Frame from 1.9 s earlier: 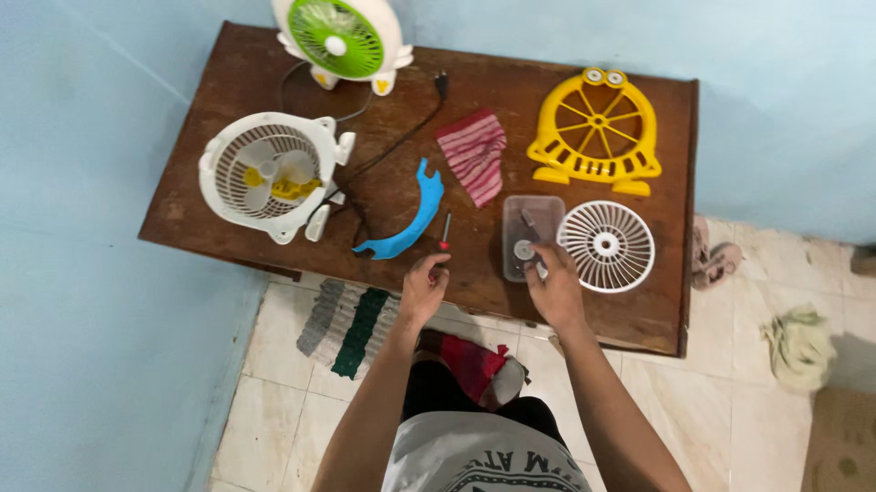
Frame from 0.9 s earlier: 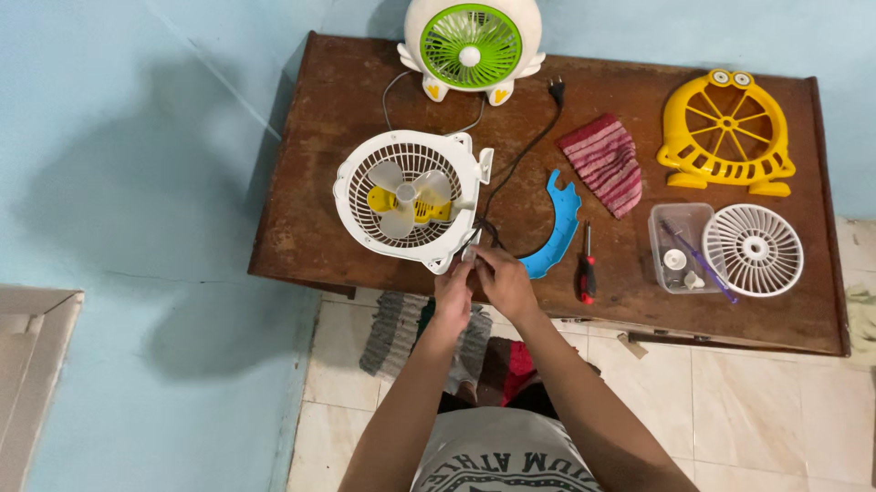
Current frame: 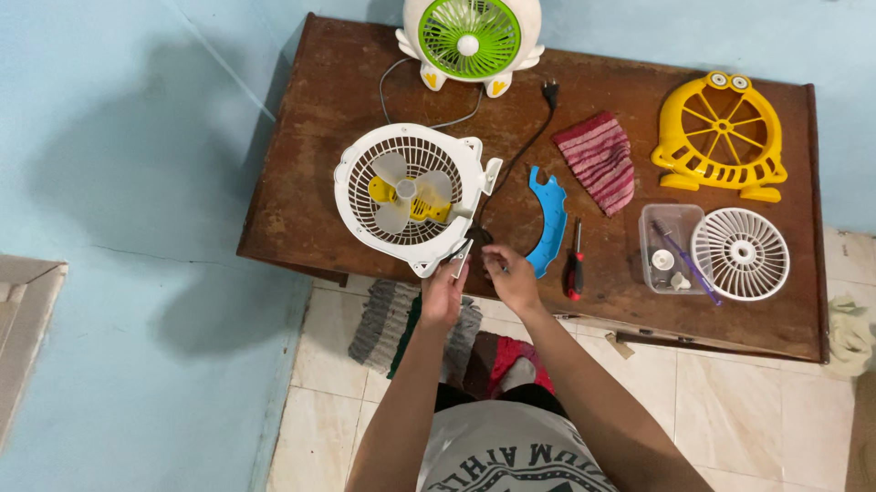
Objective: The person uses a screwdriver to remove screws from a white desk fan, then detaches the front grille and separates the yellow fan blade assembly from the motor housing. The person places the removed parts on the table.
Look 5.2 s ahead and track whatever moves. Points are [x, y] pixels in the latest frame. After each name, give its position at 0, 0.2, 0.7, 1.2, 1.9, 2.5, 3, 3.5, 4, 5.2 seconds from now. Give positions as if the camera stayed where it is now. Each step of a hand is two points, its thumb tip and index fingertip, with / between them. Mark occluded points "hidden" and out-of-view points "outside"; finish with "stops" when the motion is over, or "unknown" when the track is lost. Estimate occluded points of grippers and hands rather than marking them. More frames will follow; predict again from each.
white desk fan body with yellow motor: [407, 191] [403, 185] [395, 173] [391, 178] [395, 165] [395, 165] [395, 165] [410, 167] [402, 169] [410, 173]
left hand: [453, 266]/[448, 250] [447, 259]/[439, 240] [405, 252]/[409, 242] [395, 270]/[405, 262] [549, 267]/[551, 260] [635, 268]/[628, 250] [559, 250]/[556, 240] [473, 215]/[473, 207] [455, 228]/[456, 221] [447, 236]/[452, 230]
right hand: [488, 259]/[485, 250] [485, 265]/[483, 256] [451, 269]/[446, 257] [439, 273]/[432, 263] [602, 259]/[602, 252] [664, 272]/[661, 264] [604, 241]/[595, 236] [502, 203]/[502, 193] [477, 221]/[475, 215] [470, 236]/[470, 226]

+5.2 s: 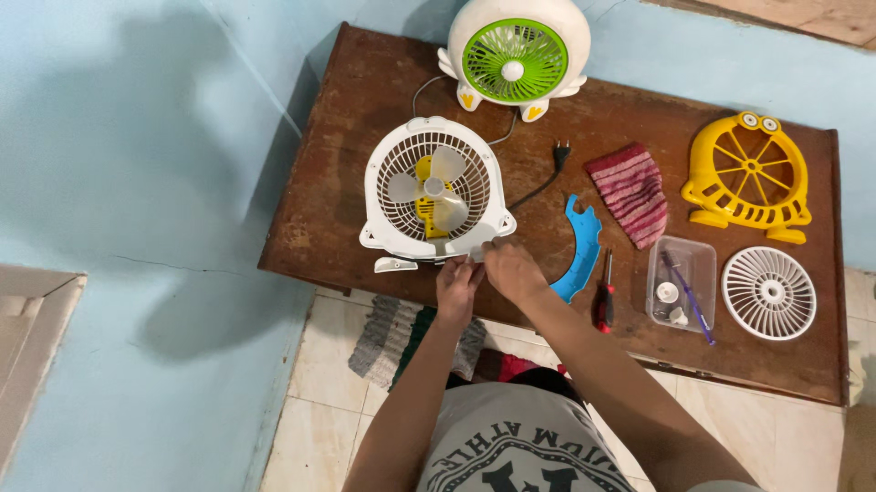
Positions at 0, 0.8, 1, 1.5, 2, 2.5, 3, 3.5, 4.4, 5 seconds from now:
left hand: [468, 259]/[472, 253] [463, 256]/[468, 247] [464, 254]/[468, 248] [458, 256]/[471, 248] [453, 253]/[472, 247] [476, 289]/[491, 274] [566, 297]/[573, 280] [722, 335]/[728, 312] [615, 308]/[614, 302] [563, 276]/[564, 259]
right hand: [490, 259]/[490, 249] [488, 264]/[487, 252] [488, 272]/[487, 256] [488, 271]/[484, 256] [491, 268]/[487, 254] [508, 266]/[508, 253] [605, 301]/[606, 290] [744, 349]/[753, 337] [697, 302]/[696, 294] [628, 293]/[626, 285]

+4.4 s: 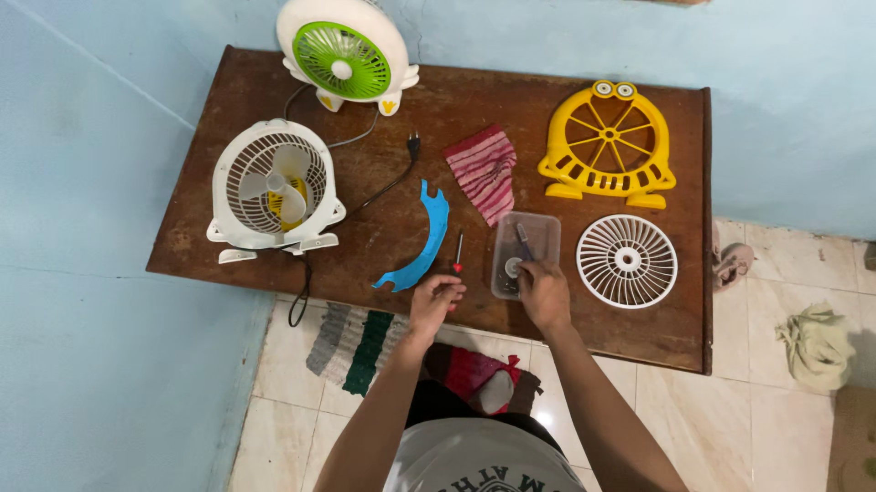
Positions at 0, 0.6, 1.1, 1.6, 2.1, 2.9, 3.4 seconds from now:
curved blue plastic piece: [431, 246] [427, 232] [442, 237] [482, 234] [509, 238] [526, 244] [540, 250]
purple toothbrush: [526, 246] [526, 246] [526, 246] [526, 246] [543, 256] [547, 264] [560, 275]
left hand: [455, 288]/[457, 283] [410, 263]/[409, 246] [424, 254]/[417, 256] [469, 253]/[477, 233] [505, 252]/[505, 237] [524, 269]/[529, 248] [548, 272]/[537, 242]
right hand: [521, 274]/[521, 267] [453, 272]/[454, 264] [442, 239]/[442, 240] [495, 240]/[498, 237] [558, 273]/[557, 260] [577, 292]/[578, 279] [587, 301]/[585, 286]

